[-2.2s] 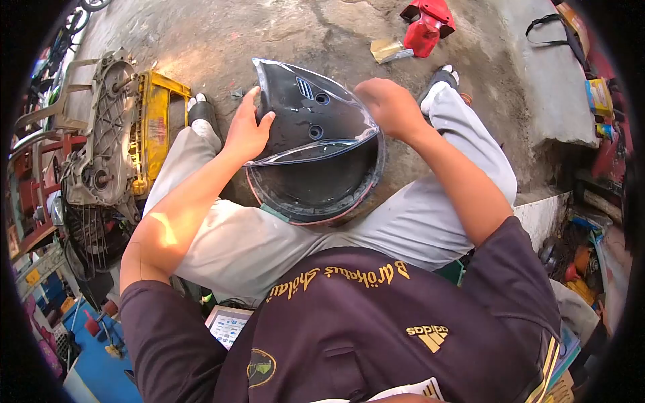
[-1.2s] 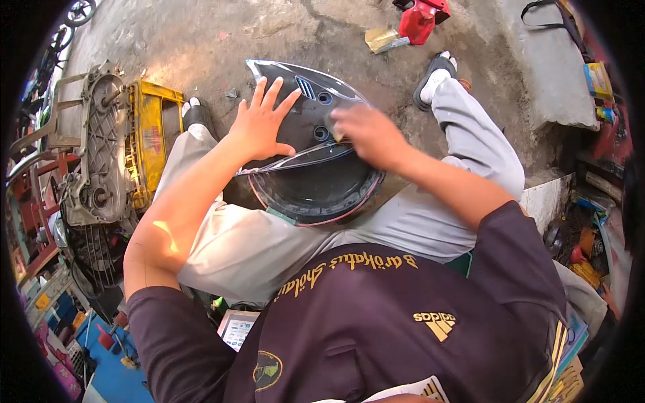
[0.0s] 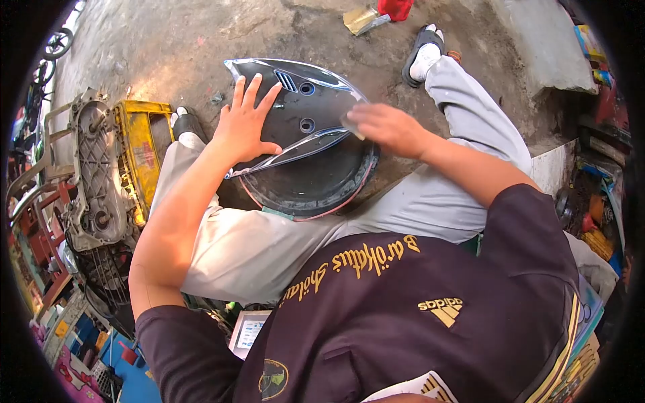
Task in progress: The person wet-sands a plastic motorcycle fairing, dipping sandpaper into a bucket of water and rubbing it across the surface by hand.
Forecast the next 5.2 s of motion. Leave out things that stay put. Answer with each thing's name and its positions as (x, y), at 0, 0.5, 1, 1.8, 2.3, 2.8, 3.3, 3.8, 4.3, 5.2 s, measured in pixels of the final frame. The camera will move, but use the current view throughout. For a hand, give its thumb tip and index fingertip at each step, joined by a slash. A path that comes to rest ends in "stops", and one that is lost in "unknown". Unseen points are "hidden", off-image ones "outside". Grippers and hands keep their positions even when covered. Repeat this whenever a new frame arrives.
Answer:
small piece of sandpaper: (352, 124) (350, 123) (350, 105) (368, 87) (369, 84) (368, 90) (367, 97) (365, 92) (370, 111) (369, 111)
right hand: (370, 132)/(361, 127) (368, 130)/(359, 125) (360, 121)/(353, 110) (355, 91)/(355, 91) (359, 91)/(364, 87) (355, 94)/(362, 95) (355, 104)/(360, 103) (352, 97)/(358, 95) (361, 106)/(366, 104) (360, 105)/(380, 112)

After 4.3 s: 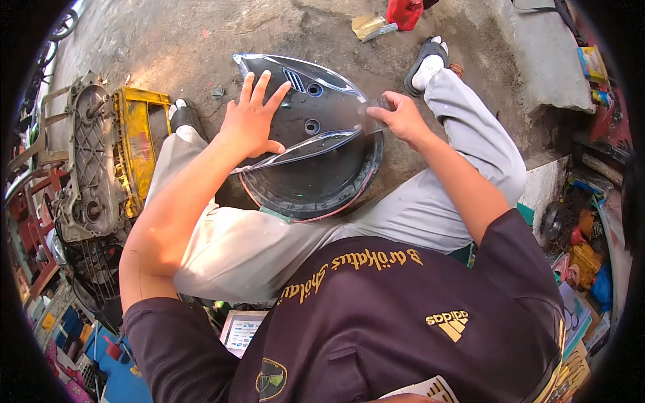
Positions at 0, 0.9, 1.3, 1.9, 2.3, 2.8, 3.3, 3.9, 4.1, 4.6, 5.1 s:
small piece of sandpaper: (375, 117) (374, 117) (375, 123) (377, 119) (376, 118) (377, 113) (376, 115) (374, 101) (373, 101) (375, 109) (379, 105)
left hand: (275, 150)/(287, 83) (274, 149)/(288, 83) (277, 151)/(290, 86) (277, 150)/(290, 85) (276, 152)/(290, 84) (304, 136)/(286, 85) (320, 100)/(289, 81) stops
right hand: (366, 111)/(372, 110) (365, 110)/(384, 119) (368, 118)/(383, 123) (366, 115)/(381, 119) (364, 113)/(380, 118) (365, 109)/(374, 113) (362, 109)/(380, 116) (358, 98)/(374, 108) (359, 100)/(377, 110) (363, 105)/(377, 113) (364, 104)/(374, 108)

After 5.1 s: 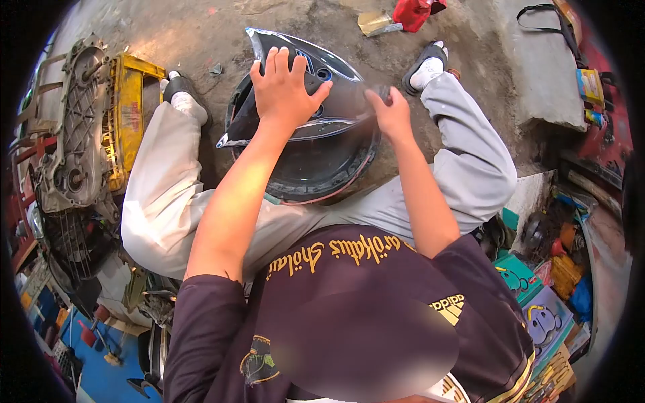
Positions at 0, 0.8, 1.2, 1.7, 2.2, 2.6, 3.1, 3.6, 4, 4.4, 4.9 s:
small piece of sandpaper: (380, 96) (370, 89) (380, 105) (381, 104) (381, 106) (380, 88) (382, 95) (379, 93) (370, 98) (366, 97) (373, 103)
right hand: (365, 94)/(374, 99) (358, 86)/(380, 97) (367, 99)/(378, 111) (366, 97)/(377, 106) (367, 103)/(383, 117) (365, 85)/(384, 100) (370, 91)/(379, 100) (365, 88)/(378, 100) (356, 93)/(375, 102) (353, 92)/(373, 92) (358, 96)/(374, 97)

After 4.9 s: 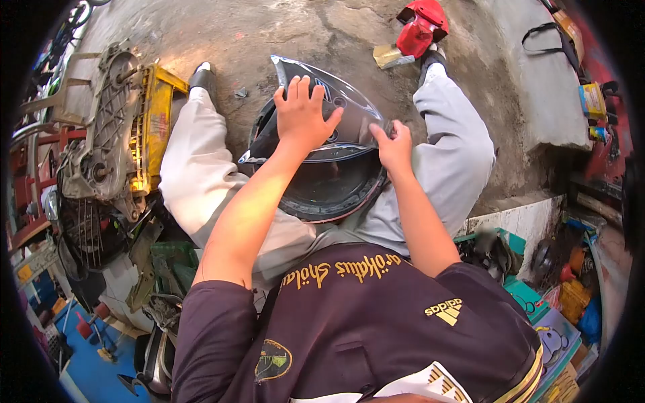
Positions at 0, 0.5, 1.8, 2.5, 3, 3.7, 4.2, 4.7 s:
small piece of sandpaper: (384, 131) (385, 125) (385, 128) (382, 129) (370, 127) (363, 130) (368, 130) (380, 129)

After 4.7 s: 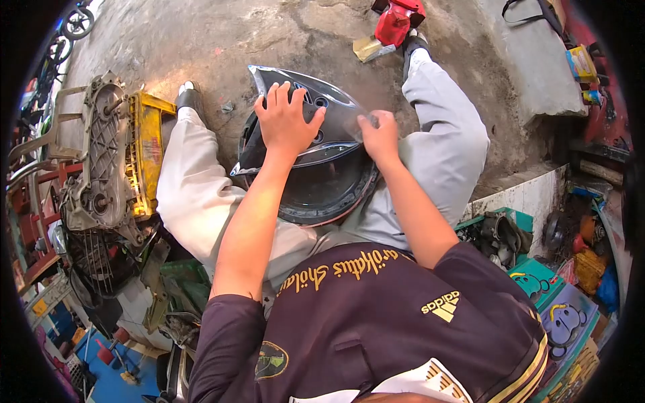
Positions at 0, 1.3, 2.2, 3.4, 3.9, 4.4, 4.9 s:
small piece of sandpaper: (367, 124) (365, 124) (364, 129) (364, 128) (365, 124) (365, 124) (352, 127)
right hand: (360, 118)/(368, 117) (354, 128)/(363, 111) (351, 133)/(358, 115) (350, 135)/(356, 118) (356, 127)/(364, 112) (356, 126)/(364, 111) (347, 133)/(354, 115)

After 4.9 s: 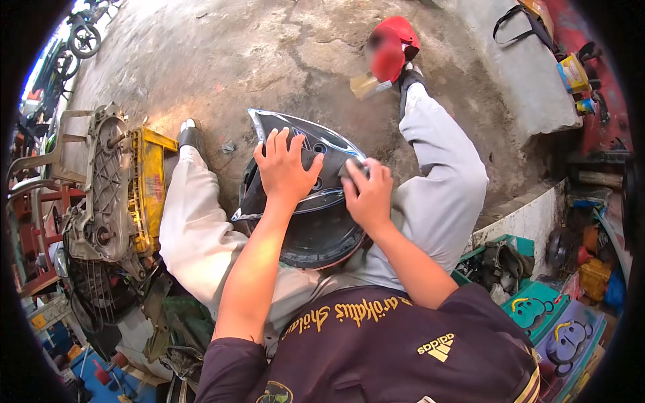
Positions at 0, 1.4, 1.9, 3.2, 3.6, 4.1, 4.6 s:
small piece of sandpaper: (351, 172) (362, 165) (345, 179) (355, 165) (358, 165) (361, 164) (361, 161)
right hand: (346, 179)/(352, 161) (353, 173)/(355, 156) (344, 188)/(342, 169) (353, 179)/(353, 161) (354, 181)/(356, 165) (359, 175)/(355, 159) (360, 173)/(353, 156)

